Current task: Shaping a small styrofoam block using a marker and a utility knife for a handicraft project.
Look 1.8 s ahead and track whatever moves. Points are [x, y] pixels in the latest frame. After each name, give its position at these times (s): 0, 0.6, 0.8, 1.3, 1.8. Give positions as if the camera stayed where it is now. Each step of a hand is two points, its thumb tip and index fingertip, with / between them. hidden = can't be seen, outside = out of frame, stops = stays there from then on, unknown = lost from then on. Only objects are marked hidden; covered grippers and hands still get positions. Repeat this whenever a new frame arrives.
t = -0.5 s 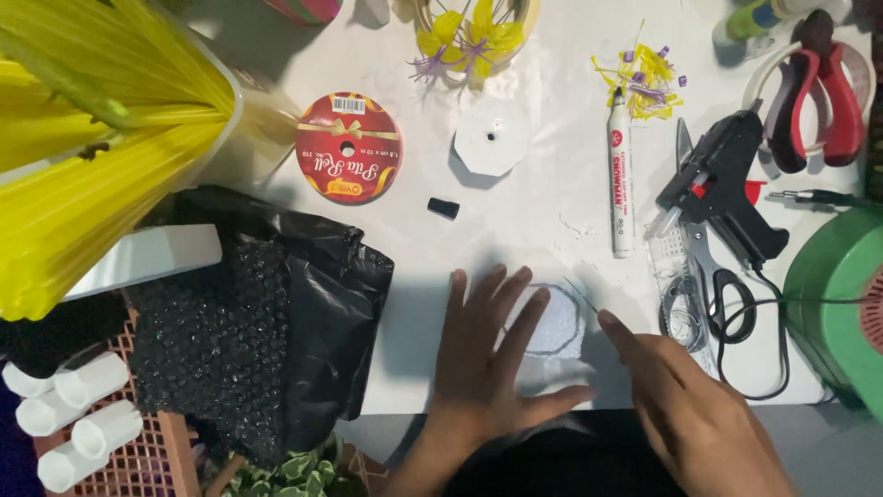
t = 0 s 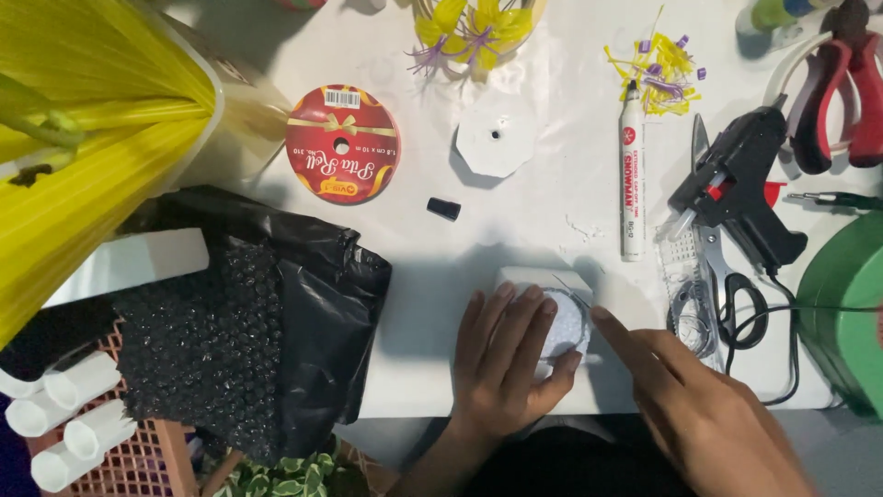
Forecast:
left hand: [575, 349]/[550, 310] [553, 347]/[555, 306] [551, 348]/[559, 304] [563, 346]/[561, 303] [565, 345]/[567, 299]
right hand: [637, 395]/[592, 313] [632, 395]/[595, 320] [620, 403]/[594, 330] [611, 398]/[599, 329] [610, 406]/[595, 320]

